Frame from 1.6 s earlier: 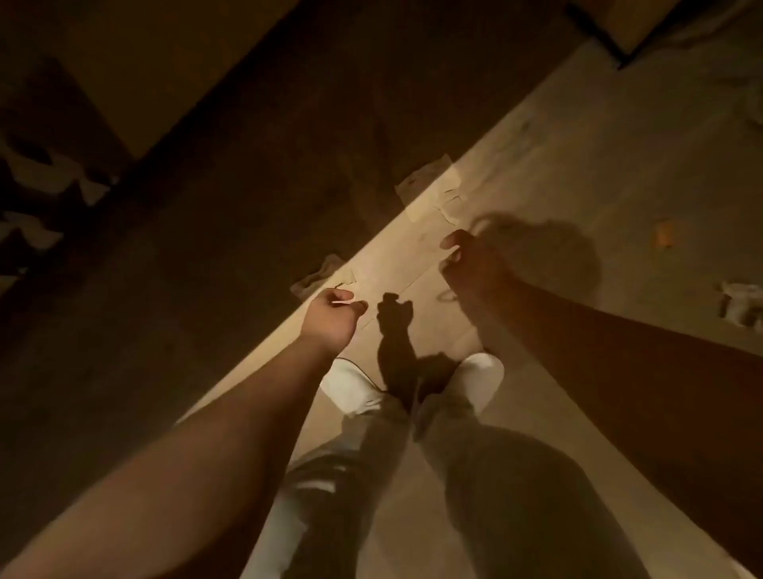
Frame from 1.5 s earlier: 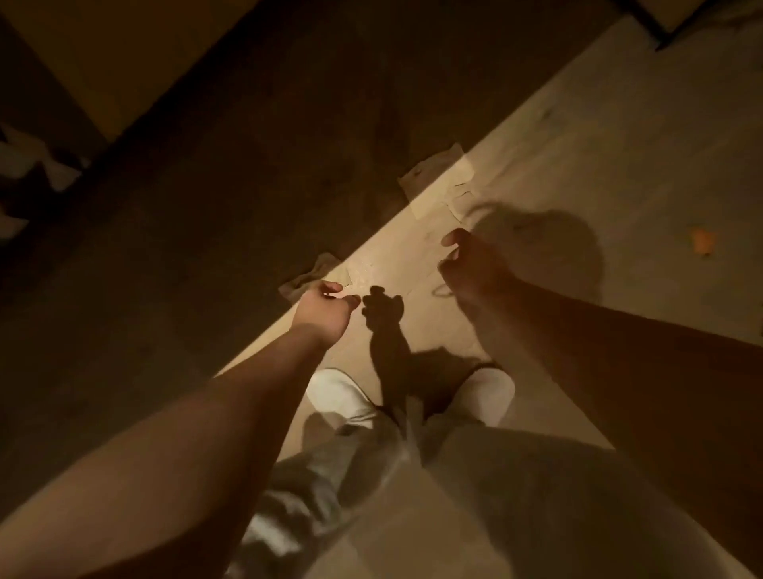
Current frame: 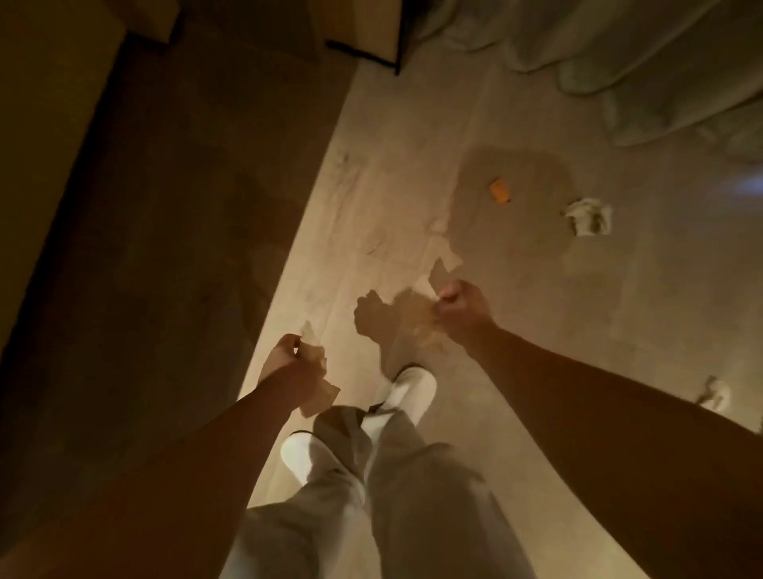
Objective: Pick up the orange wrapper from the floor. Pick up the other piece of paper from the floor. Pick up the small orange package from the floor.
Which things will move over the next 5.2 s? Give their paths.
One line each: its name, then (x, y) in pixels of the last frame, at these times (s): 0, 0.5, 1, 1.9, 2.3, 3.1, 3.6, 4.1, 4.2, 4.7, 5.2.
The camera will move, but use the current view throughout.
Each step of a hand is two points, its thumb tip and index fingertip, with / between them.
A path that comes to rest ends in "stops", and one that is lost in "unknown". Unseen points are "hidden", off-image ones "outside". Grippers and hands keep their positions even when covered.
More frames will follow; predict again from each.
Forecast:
small beige tissue: (315, 376) (504, 288) (548, 182) hidden hidden (620, 219) outside outside outside hidden hidden
flat beige tissue: (434, 301) (695, 281) (713, 195) (585, 235) (573, 240) (744, 280) outside outside outside (762, 534) (668, 502)
orange wrapper: (500, 191) (500, 191) (500, 191) (504, 192) (500, 211) (636, 219) outside hidden hidden hidden hidden
crumpled paper ball: (588, 217) (588, 217) (588, 217) (585, 211) (578, 219) (715, 286) outside outside outside hidden hidden
left hand: (321, 357)/(311, 342) (506, 266)/(538, 261) (594, 134)/(565, 173) (520, 200)/(505, 190) (512, 200)/(501, 200) (660, 210)/(644, 213) outside outside outside outside (701, 419)/(714, 417)
right hand: (440, 305)/(434, 302) (692, 299)/(678, 288) (700, 229)/(691, 226) (577, 211)/(612, 209) (584, 216)/(583, 222) (752, 264)/(714, 277) outside outside outside outside/(743, 539) (669, 497)/(682, 516)

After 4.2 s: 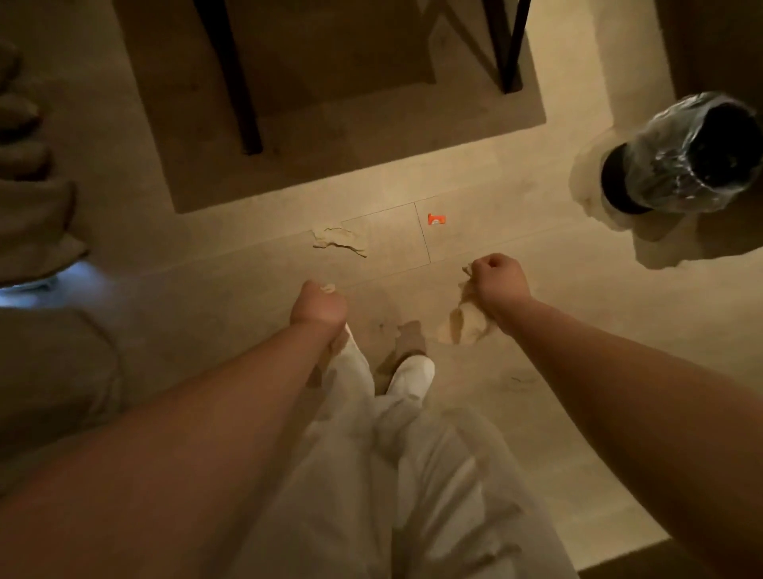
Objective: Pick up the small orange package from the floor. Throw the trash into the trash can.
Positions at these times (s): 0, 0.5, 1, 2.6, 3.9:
small beige tissue: (337, 338) hidden hidden outside (748, 119)
flat beige tissue: (464, 322) (447, 267) (447, 253) outside (753, 147)
crumpled paper ball: (470, 281) hidden hidden hidden outside
long crumpled paper: (341, 239) (341, 239) (342, 234) outside (762, 120)
left hand: (328, 293)/(323, 291) (366, 252)/(345, 239) (356, 238)/(347, 228) outside (755, 121)/outside
right hand: (479, 264)/(468, 274) (432, 225)/(448, 229) (434, 226)/(442, 205) outside outside

